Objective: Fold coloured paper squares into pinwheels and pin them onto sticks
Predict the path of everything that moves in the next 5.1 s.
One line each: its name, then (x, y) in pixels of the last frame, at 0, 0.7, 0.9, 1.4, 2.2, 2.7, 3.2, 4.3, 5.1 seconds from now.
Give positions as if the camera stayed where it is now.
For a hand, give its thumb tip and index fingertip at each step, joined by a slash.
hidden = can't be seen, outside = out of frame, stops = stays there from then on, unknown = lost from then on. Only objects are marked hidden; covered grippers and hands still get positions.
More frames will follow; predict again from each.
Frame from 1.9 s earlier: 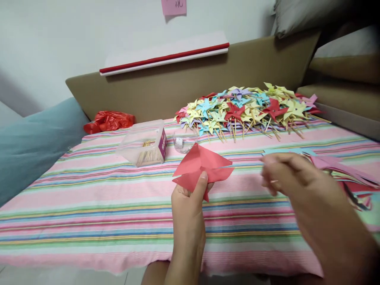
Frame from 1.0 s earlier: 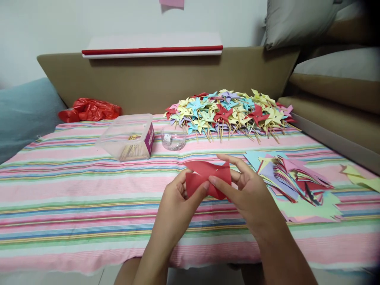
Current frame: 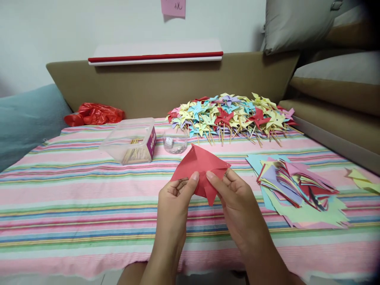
red paper pinwheel: (201, 170) (186, 168) (192, 169) (197, 168) (196, 167) (194, 168) (206, 174) (208, 168) (196, 169)
left hand: (199, 174)/(200, 177) (190, 171)/(189, 174) (196, 172)/(194, 172) (198, 173)/(199, 173) (199, 174)/(198, 177) (196, 174)/(198, 180) (206, 179)/(205, 194) (202, 173)/(203, 170) (194, 171)/(195, 170)
right hand: (208, 170)/(208, 163) (200, 182)/(197, 183) (203, 177)/(201, 178) (203, 176)/(205, 177) (201, 174)/(203, 178) (201, 184)/(203, 185) (213, 178)/(210, 173) (207, 173)/(203, 170) (213, 181)/(211, 181)

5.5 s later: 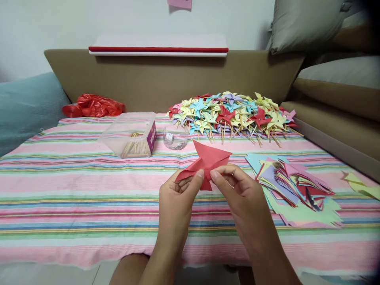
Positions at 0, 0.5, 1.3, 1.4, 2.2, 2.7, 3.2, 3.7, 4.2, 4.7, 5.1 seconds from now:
red paper pinwheel: (205, 165) (206, 164) (204, 164) (203, 164) (215, 171) (207, 166) (210, 177) (211, 171) (194, 170) (193, 168) (197, 166)
left hand: (206, 170)/(204, 169) (208, 170)/(206, 169) (204, 169)/(203, 166) (202, 169)/(202, 165) (207, 177)/(201, 178) (205, 170)/(205, 170) (207, 175)/(207, 182) (210, 173)/(206, 173) (193, 165)/(191, 174) (192, 166)/(188, 180) (198, 169)/(196, 180)
right hand: (212, 172)/(213, 175) (210, 172)/(213, 174) (209, 171)/(226, 161) (210, 172)/(238, 153) (213, 172)/(230, 154) (208, 169)/(217, 164) (210, 177)/(224, 157) (212, 169)/(226, 161) (221, 170)/(228, 156) (203, 181)/(200, 181) (207, 174)/(206, 177)

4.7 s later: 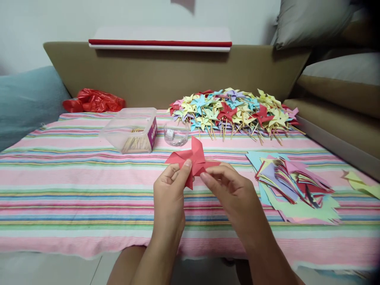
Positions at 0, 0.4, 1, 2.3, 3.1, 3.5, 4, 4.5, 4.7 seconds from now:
red paper pinwheel: (194, 163) (197, 162) (202, 161) (90, 126) (104, 129) (131, 125) (153, 128) (188, 139) (192, 141)
small metal pin: hidden hidden hidden hidden (196, 132) (214, 165) hidden hidden hidden
left hand: (192, 161)/(188, 175) (198, 164)/(197, 175) (204, 165)/(202, 173) (86, 123)/(84, 130) (103, 126)/(102, 133) (129, 122)/(129, 131) (153, 126)/(150, 134) (188, 138)/(184, 148) (194, 140)/(190, 150)
right hand: (203, 176)/(200, 176) (207, 169)/(207, 172) (209, 168)/(207, 172) (174, 139)/(176, 138) (201, 146)/(201, 146) (223, 160)/(221, 157) (213, 177)/(212, 164) (230, 176)/(221, 176) (228, 167)/(222, 167)

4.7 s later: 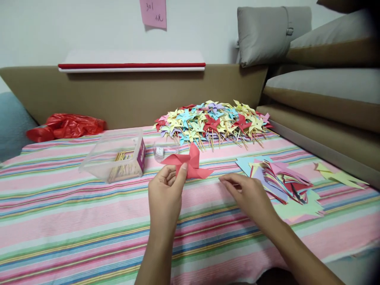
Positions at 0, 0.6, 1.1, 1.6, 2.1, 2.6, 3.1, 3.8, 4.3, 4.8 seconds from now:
red paper pinwheel: (189, 165) (207, 168) (211, 171) (209, 171) (209, 171) (210, 172) (211, 172) (212, 177) stops
left hand: (191, 164)/(188, 174) (209, 170)/(199, 187) (213, 171)/(203, 189) (213, 172)/(201, 187) (213, 173)/(205, 186) (214, 177)/(208, 183) (215, 179)/(211, 182) (210, 181)/(209, 180) stops
right hand: (226, 182)/(219, 182) (217, 179)/(212, 181) (216, 178)/(213, 179) (216, 177)/(213, 178) (213, 177)/(212, 177) (215, 176)/(217, 174) (217, 176)/(222, 158) (215, 178)/(211, 172) stops

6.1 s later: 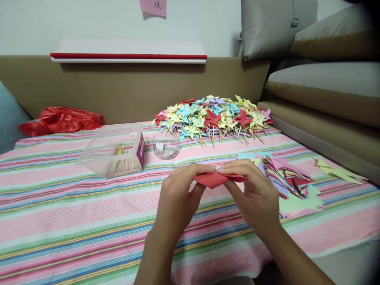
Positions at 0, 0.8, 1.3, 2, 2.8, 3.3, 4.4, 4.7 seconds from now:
red paper pinwheel: (216, 178) (217, 172) (213, 138) (235, 143) (225, 161) (230, 144) (235, 183) (234, 215)
thin wooden stick: hidden hidden hidden hidden hidden (128, 118) (194, 182) (214, 192)
left hand: (204, 179)/(214, 174) (209, 175)/(211, 175) (178, 158)/(181, 163) (123, 146)/(119, 147) (129, 159)/(126, 159) (131, 120)/(132, 134) (191, 188)/(200, 184) (204, 199)/(213, 196)
right hand: (223, 175)/(220, 174) (217, 173)/(214, 171) (215, 140)/(218, 135) (235, 147)/(234, 150) (227, 166)/(228, 163) (230, 149)/(231, 149) (235, 178)/(234, 176) (246, 197)/(243, 210)

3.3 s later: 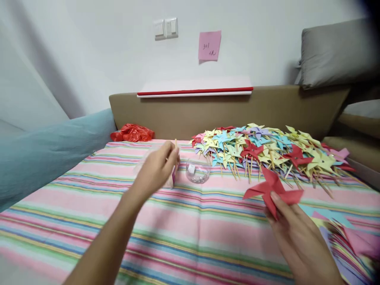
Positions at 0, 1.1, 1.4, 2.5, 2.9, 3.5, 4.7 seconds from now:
red paper pinwheel: (272, 191) (269, 253) outside (254, 278) (253, 272) (230, 200) (217, 191)
thin wooden stick: (176, 147) (222, 225) (243, 249) (241, 253) (240, 253) (221, 221) (211, 210)
left hand: (178, 150)/(176, 159) (218, 232)/(228, 230) (230, 251)/(240, 254) (225, 255)/(231, 261) (225, 259)/(234, 260) (225, 227)/(229, 235) (212, 218)/(217, 223)
right hand: (272, 198)/(273, 198) (270, 248)/(269, 242) (282, 281)/outside (260, 260)/(254, 265) (256, 252)/(250, 252) (231, 203)/(233, 203) (235, 202)/(224, 200)

